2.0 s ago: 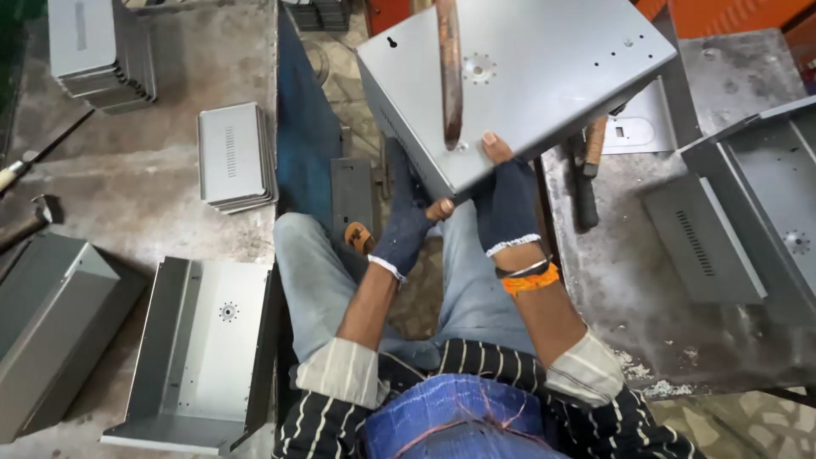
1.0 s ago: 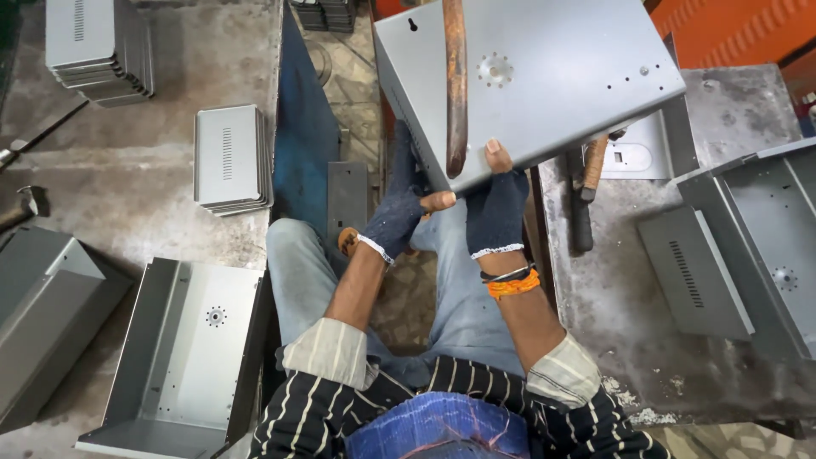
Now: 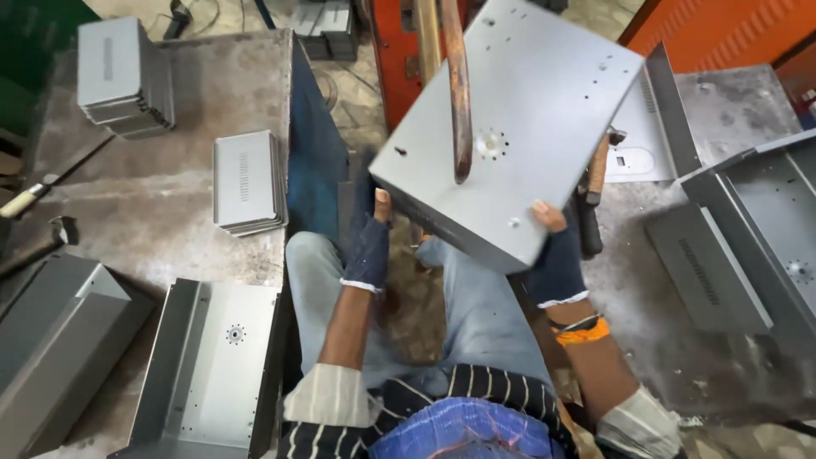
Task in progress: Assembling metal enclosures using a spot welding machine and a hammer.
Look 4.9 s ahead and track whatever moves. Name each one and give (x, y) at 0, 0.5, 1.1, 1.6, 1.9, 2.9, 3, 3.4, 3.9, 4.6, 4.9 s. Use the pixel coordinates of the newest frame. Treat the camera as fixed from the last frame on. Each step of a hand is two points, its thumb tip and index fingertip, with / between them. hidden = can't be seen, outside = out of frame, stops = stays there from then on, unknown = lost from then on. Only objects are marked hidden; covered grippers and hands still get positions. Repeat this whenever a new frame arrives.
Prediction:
grey metal enclosure with vented ends: (507, 134) (514, 112) (520, 98) (519, 97) (514, 98) (528, 95) (532, 93) (523, 104) (507, 105) (451, 99) (440, 96)
left hand: (382, 192)/(372, 169) (418, 179)/(426, 147) (416, 174)/(430, 150) (417, 175)/(425, 151) (409, 180)/(422, 151) (451, 199)/(443, 162) (457, 197)/(444, 162) (441, 201)/(420, 160) (425, 213)/(413, 179) (367, 197)/(365, 187) (350, 190)/(351, 184)
right hand: (540, 207)/(530, 200) (587, 161)/(572, 137) (592, 153)/(579, 150) (589, 153)/(574, 145) (587, 154)/(570, 146) (607, 141)/(591, 136) (611, 138)/(583, 138) (599, 155)/(570, 139) (582, 154)/(569, 134) (526, 149)/(516, 146) (524, 142)/(508, 138)

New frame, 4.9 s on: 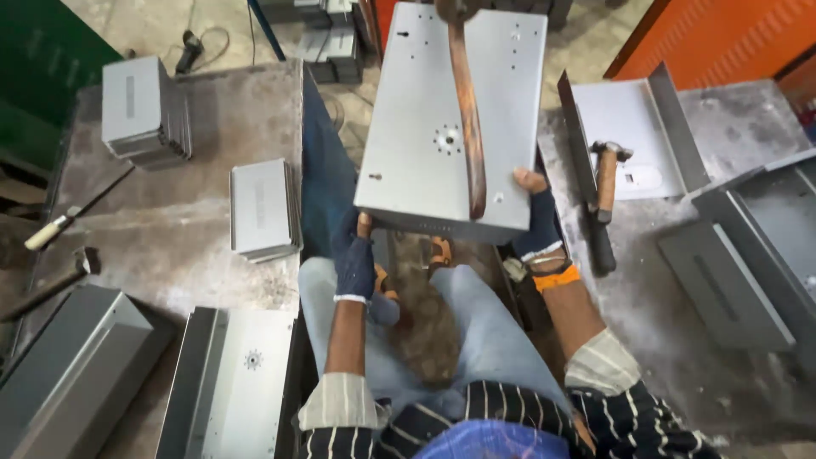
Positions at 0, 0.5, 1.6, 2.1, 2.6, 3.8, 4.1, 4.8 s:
grey metal enclosure with vented ends: (451, 121) (451, 125) (576, 164) (587, 167) (590, 161) (585, 155) (592, 196) (479, 271)
left hand: (366, 214)/(366, 207) (367, 206)/(367, 208) (469, 210)/(449, 152) (470, 224)/(453, 168) (473, 226)/(454, 173) (409, 182)/(452, 160) (430, 207)/(439, 186) (420, 219)/(395, 260)
right hand: (537, 164)/(520, 160) (518, 178)/(501, 173) (505, 144)/(532, 159) (507, 151)/(540, 170) (508, 168)/(533, 178) (507, 152)/(534, 164) (510, 190)/(543, 205) (609, 226)/(578, 218)

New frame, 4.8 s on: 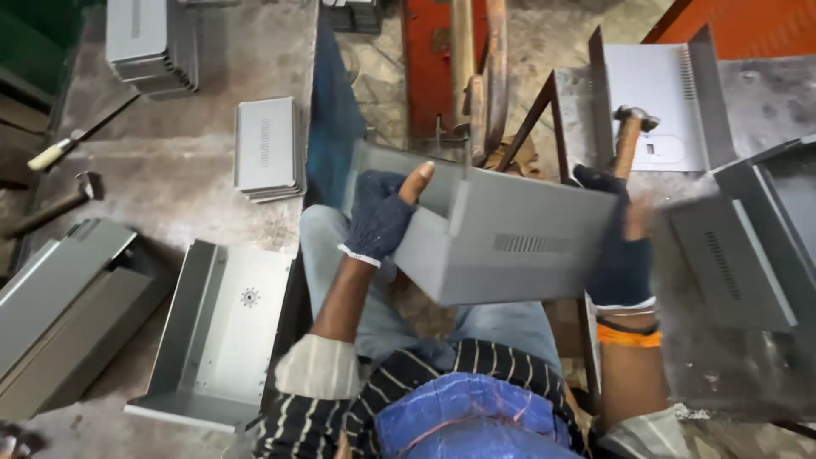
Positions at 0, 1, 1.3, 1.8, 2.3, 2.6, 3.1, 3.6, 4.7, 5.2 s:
grey metal enclosure with vented ends: (485, 229) (382, 109) (382, 111) (384, 109) (381, 112) (388, 100) (400, 100) (397, 103) outside outside
left hand: (430, 169)/(400, 210) (456, 89)/(432, 102) (455, 92)/(433, 101) (454, 100)/(432, 103) (452, 107)/(437, 112) (461, 91)/(446, 92) (471, 85)/(456, 89) (464, 92)/(447, 95) outside (649, 294)/(638, 287)
right hand: (627, 195)/(595, 185) (485, 171)/(512, 118) (487, 169)/(509, 120) (490, 170)/(511, 121) (493, 167)/(510, 118) (536, 113)/(517, 99) (540, 118)/(528, 106) (529, 130)/(521, 117) outside outside

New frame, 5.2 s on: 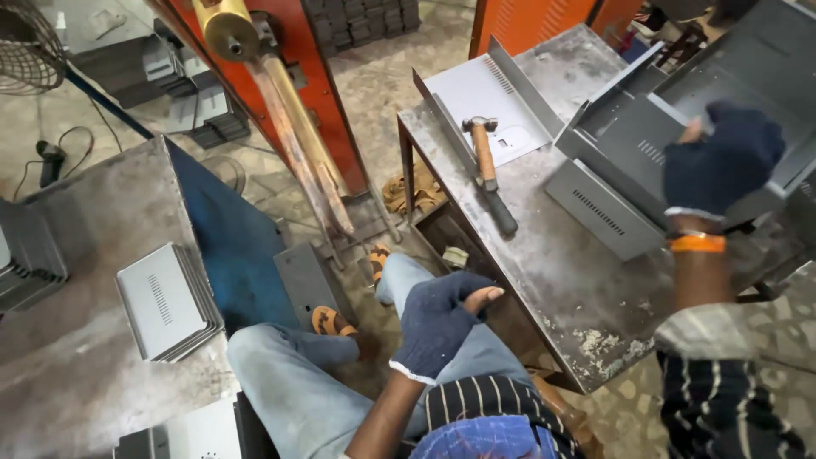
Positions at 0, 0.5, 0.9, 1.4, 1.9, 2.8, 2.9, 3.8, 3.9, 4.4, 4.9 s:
grey metal enclosure with vented ends: (739, 115) (536, 240) stops
grey metal enclosure shell: (191, 436) (191, 436) (191, 436) (191, 436) (191, 436) (191, 436) (191, 436) (191, 436) (191, 436) (191, 436) outside
flat file with black handle: (485, 189) (490, 198) (459, 229) (332, 243) (349, 268) (334, 256) (352, 284) (476, 184) (465, 192) (492, 230) (492, 230)
left hand: (497, 295)/(490, 291) (427, 304)/(427, 309) (271, 243)/(276, 223) (270, 177)/(299, 162) (292, 199)/(321, 187) (274, 171)/(306, 167) (288, 206)/(320, 198) (372, 246)/(383, 256) (377, 250)/(387, 259) (254, 332)/(245, 320) (196, 448)/(193, 451)
right hand: (696, 144)/(705, 127) (491, 217)/(504, 205) (457, 265)/(455, 243) (369, 332)/(370, 288) (382, 347)/(377, 353) (357, 327)/(351, 327) (371, 360)/(372, 375) (479, 231)/(478, 223) (466, 219)/(470, 210) (395, 289)/(388, 269) (255, 425)/(209, 406)

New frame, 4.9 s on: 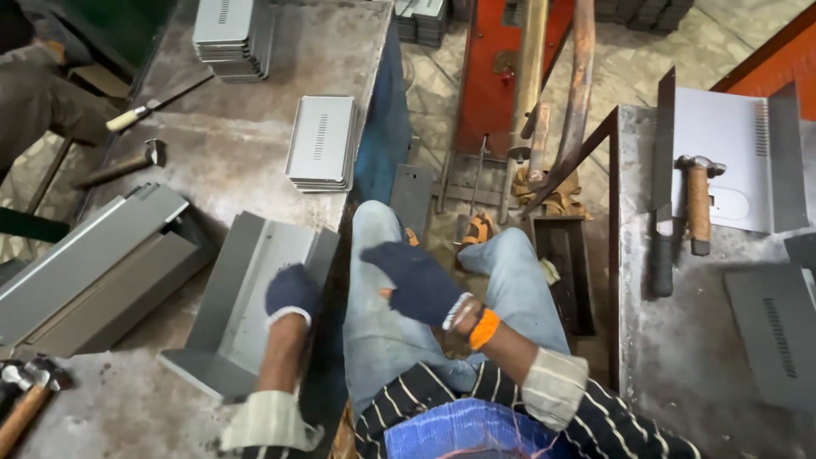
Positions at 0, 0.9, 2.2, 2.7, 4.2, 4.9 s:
grey metal enclosure shell: (252, 306) hidden (633, 122) (625, 130) (684, 114) (713, 48)
small vented metal end plate: (320, 138) (320, 138) (326, 120) (391, 89) (499, 166) (532, 119)
left hand: (310, 277)/(306, 278) (478, 199)/(446, 174) (365, 142)/(344, 134) (366, 134)/(378, 124) (519, 238)/(493, 190) (552, 212)/(507, 134)
right hand: (384, 293)/(364, 254) (603, 201)/(683, 186) (555, 252)/(566, 236) (571, 243)/(566, 233) (595, 229)/(584, 215) (615, 169)/(603, 156)

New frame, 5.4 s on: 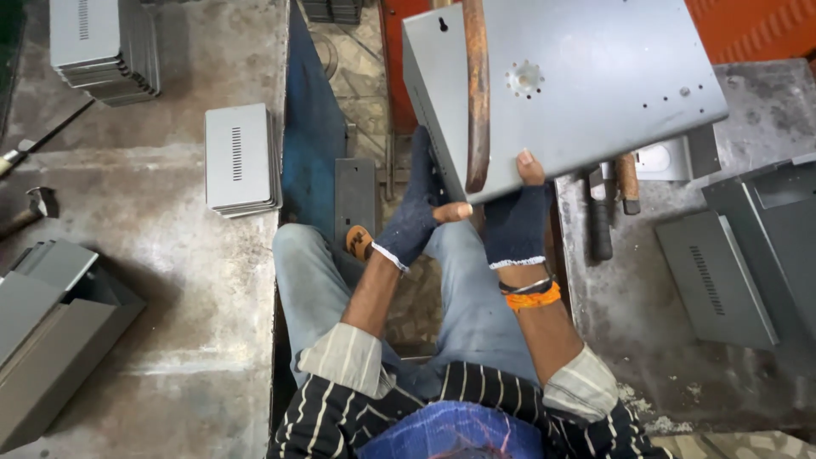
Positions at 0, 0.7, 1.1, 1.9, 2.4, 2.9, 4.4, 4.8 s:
grey metal enclosure shell: (561, 83) (561, 112) (530, 129) (552, 99) (563, 95) (561, 103) (443, 84) (449, 89)
small vented metal end plate: (430, 125) (430, 195) (496, 247) (519, 214) (537, 218) (548, 229) (422, 205) (421, 204)
left hand: (471, 213)/(421, 130) (459, 240)/(410, 158) (410, 208)/(409, 165) (429, 174)/(440, 149) (445, 188)/(453, 156) (472, 219)/(456, 167) (342, 184)/(348, 177) (344, 176)/(348, 164)
right hand: (527, 160)/(509, 144) (542, 200)/(535, 184) (605, 184)/(583, 160) (626, 154)/(602, 142) (644, 152)/(618, 151) (644, 149)/(614, 135) (521, 135)/(494, 123) (515, 150)/(491, 148)

